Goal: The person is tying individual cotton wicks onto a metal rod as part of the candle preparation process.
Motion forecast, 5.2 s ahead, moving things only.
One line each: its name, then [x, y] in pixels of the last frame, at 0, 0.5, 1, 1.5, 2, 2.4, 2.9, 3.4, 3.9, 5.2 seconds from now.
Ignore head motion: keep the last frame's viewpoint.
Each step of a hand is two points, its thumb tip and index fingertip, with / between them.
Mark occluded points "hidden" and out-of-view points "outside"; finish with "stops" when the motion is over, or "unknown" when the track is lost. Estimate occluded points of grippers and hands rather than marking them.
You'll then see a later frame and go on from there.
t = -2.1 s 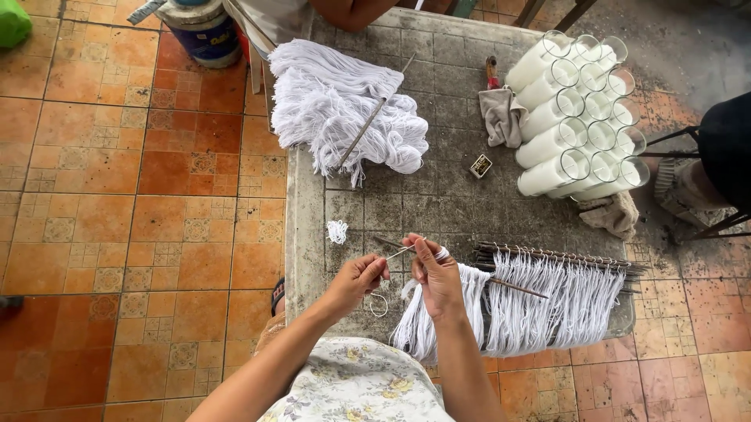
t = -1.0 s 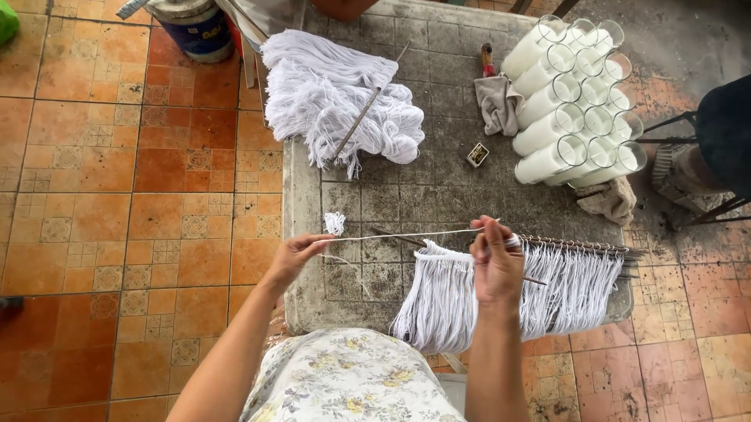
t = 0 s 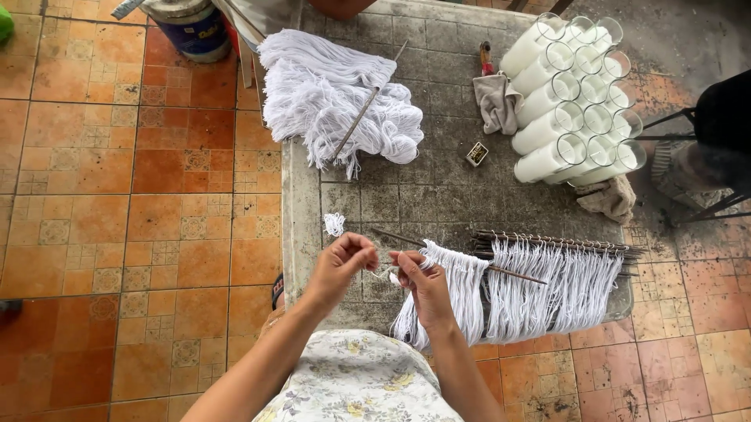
bunch of looped white wicks: [425, 265] [420, 266] [418, 263] [482, 240] [450, 250] [415, 249] [395, 225] [404, 239] [406, 242] [402, 248]
single white cotton wick: [383, 265] [392, 252] [390, 257] [393, 236] [371, 231] [375, 234] [359, 236] [344, 241] [381, 243] [368, 252]
left hand: [372, 253]/[371, 251] [397, 264]/[397, 257] [389, 263]/[390, 256] [321, 241]/[324, 233] [300, 219]/[302, 221] [358, 234]/[359, 234] [355, 252]/[361, 256] [366, 241]/[372, 235] [379, 248]/[377, 250] [364, 231]/[363, 243]
right hand: [400, 260]/[394, 257] [400, 256]/[392, 249] [400, 256]/[397, 253] [485, 225]/[481, 224] [446, 234]/[445, 239] [385, 256]/[392, 231] [355, 229]/[356, 228] [371, 242]/[375, 243] [377, 242]/[379, 243] [375, 248]/[374, 250]

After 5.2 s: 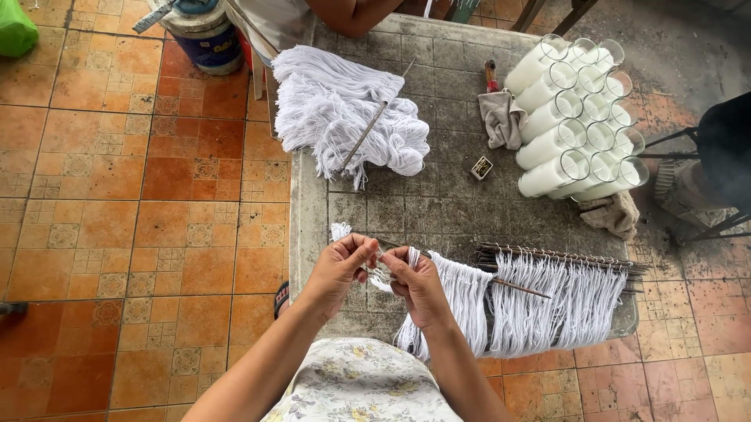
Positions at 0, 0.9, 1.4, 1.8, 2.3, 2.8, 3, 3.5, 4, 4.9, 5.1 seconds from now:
small tangle of white wicks: [340, 231] [340, 231] [340, 231] [340, 231] [340, 231] [353, 244] [369, 246] [353, 251] [319, 268] stops
bunch of looped white wicks: [411, 258] [416, 255] [409, 257] [411, 253] [407, 267] [429, 271] [416, 266] [430, 249] [445, 258] [465, 246] [461, 246]
single white cotton wick: hidden hidden hidden hidden hidden hidden hidden [381, 247] [401, 269] [403, 245] [398, 246]
left hand: [375, 240]/[374, 252] [380, 258]/[376, 261] [397, 270]/[386, 274] [400, 267]/[392, 267] [406, 288]/[402, 274] [350, 246]/[350, 240] [364, 250]/[362, 243] [348, 253]/[351, 247] [357, 243]/[364, 227] [377, 253]/[377, 269] [370, 252]/[372, 267]
right hand: [385, 257]/[383, 259] [385, 261]/[384, 263] [428, 239]/[395, 222] [432, 239]/[400, 220] [423, 245]/[405, 239] [434, 254]/[421, 264] [394, 262]/[389, 258] [402, 249]/[402, 256] [419, 263]/[414, 274] [446, 237]/[447, 221] [441, 237]/[441, 223]

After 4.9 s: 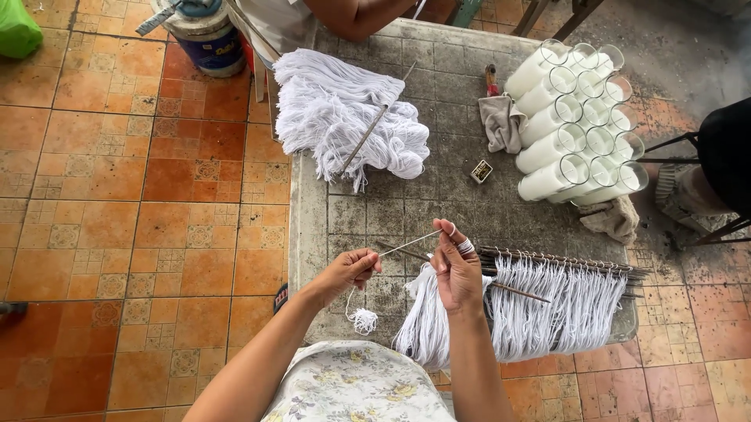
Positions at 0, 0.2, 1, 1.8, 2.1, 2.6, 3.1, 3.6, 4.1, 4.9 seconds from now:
bunch of looped white wicks: [464, 247] [459, 247] [514, 289] [416, 261] [410, 259] [404, 265] [414, 264] [407, 267] [399, 265] [430, 267]
single white cotton wick: [401, 246] [397, 247] [433, 264] [387, 271] [382, 263] [377, 263] [389, 257] [385, 259] [378, 260] [377, 238]
left hand: [375, 255]/[376, 270] [369, 253]/[371, 268] [335, 243]/[340, 247] [385, 268]/[387, 265] [382, 263]/[390, 241] [377, 252]/[381, 259] [387, 263]/[384, 271] [383, 264]/[381, 277] [381, 258]/[377, 273] [321, 227]/[322, 226]
right hand: [445, 239]/[445, 223] [439, 239]/[439, 224] [546, 286]/[553, 279] [393, 263]/[396, 263] [385, 262]/[390, 263] [377, 263]/[383, 266] [393, 260]/[389, 261] [386, 263]/[383, 263] [383, 256]/[379, 256] [455, 244]/[453, 245]

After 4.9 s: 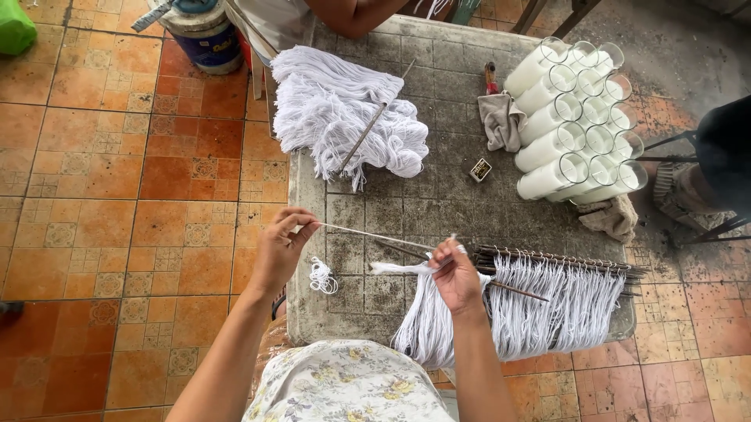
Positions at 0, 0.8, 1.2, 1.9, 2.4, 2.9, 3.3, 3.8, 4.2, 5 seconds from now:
bunch of looped white wicks: [428, 266] [404, 242] [419, 253] [422, 255] [417, 253] [414, 254] [420, 259] [420, 254] [427, 259] [406, 276]
single white cotton wick: [375, 237] [375, 252] [372, 236] [394, 258] [385, 253] [386, 254] [383, 250] [403, 245] [410, 248] [397, 258]
left hand: [318, 226]/[320, 224] [378, 264]/[379, 266] [379, 249]/[382, 251] [391, 258]/[388, 260] [384, 252]/[387, 252] [378, 242]/[380, 248] [371, 240]/[372, 245] [384, 250]/[383, 253] [386, 252]/[383, 258] [390, 258]/[391, 259]
right hand: [453, 243]/[451, 244] [368, 250]/[365, 241] [389, 259]/[390, 254] [388, 258]/[392, 253] [394, 250]/[390, 255] [394, 252]/[387, 260] [392, 258]/[387, 254] [384, 263]/[385, 260] [389, 262]/[391, 261] [415, 253]/[407, 262]

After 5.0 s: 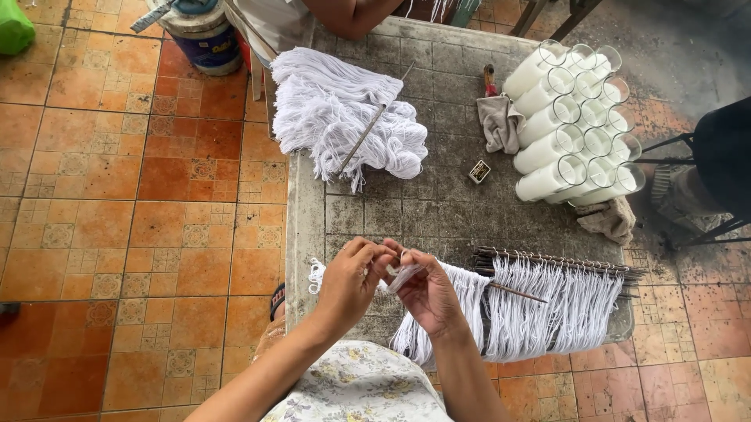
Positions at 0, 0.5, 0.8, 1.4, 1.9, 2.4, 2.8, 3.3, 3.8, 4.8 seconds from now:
small tangle of white wicks: [316, 275] [316, 275] [316, 275] [316, 275] [316, 275] [316, 275] [316, 275] [325, 279] [348, 265] [344, 260]
bunch of looped white wicks: [405, 275] [414, 265] [405, 270] [411, 267] [415, 264] [431, 256] [410, 270] [441, 271] [400, 270] [390, 272]
left hand: [389, 258]/[390, 259] [398, 276]/[391, 277] [407, 264]/[391, 256] [400, 267]/[396, 275] [402, 263]/[395, 261] [373, 282]/[370, 282] [373, 276]/[371, 230] [333, 281]/[332, 265] [351, 264]/[350, 255] [342, 250]/[342, 246]
right hand: [414, 253]/[406, 262] [433, 243]/[403, 233] [421, 247]/[389, 236] [434, 249]/[423, 224] [458, 242]/[402, 229] [468, 237]/[447, 221] [431, 250]/[431, 263] [497, 247]/[486, 247] [376, 269]/[375, 255] [363, 274]/[364, 267]

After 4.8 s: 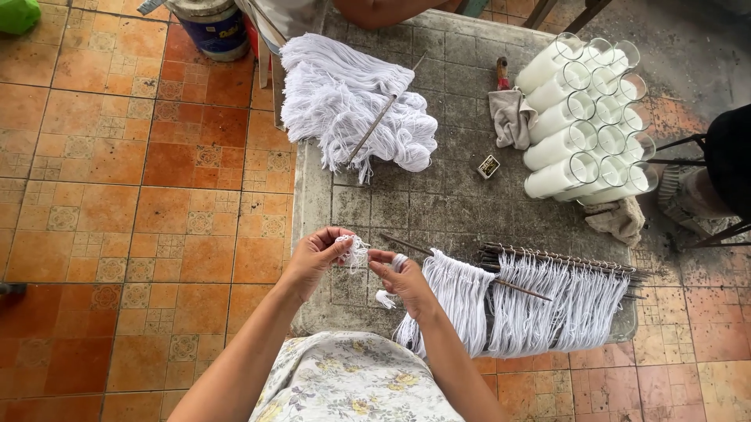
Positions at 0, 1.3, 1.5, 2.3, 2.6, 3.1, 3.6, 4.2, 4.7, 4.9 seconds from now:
bunch of looped white wicks: [398, 264] [461, 263] [449, 248] [448, 262] [438, 260] [403, 275] [407, 276] [411, 272] [423, 266] [424, 266]
single white cotton wick: hidden [405, 244] [400, 281] [351, 287] [351, 283] [365, 263] [386, 248] [396, 254] [401, 259] [399, 261]
left hand: [351, 240]/[351, 236] [363, 236]/[362, 236] [399, 264]/[419, 271] [336, 238]/[341, 228] [292, 278]/[282, 285] [353, 236]/[356, 238] [390, 254]/[383, 249] [384, 270]/[384, 267] stops
right hand: [371, 265]/[371, 258] [432, 270]/[432, 270] [424, 245]/[425, 249] [436, 247]/[430, 247] [416, 257]/[413, 256] [388, 260]/[385, 255] [390, 263]/[389, 252] [384, 263]/[382, 256] [402, 252]/[394, 243] [403, 252]/[394, 243]

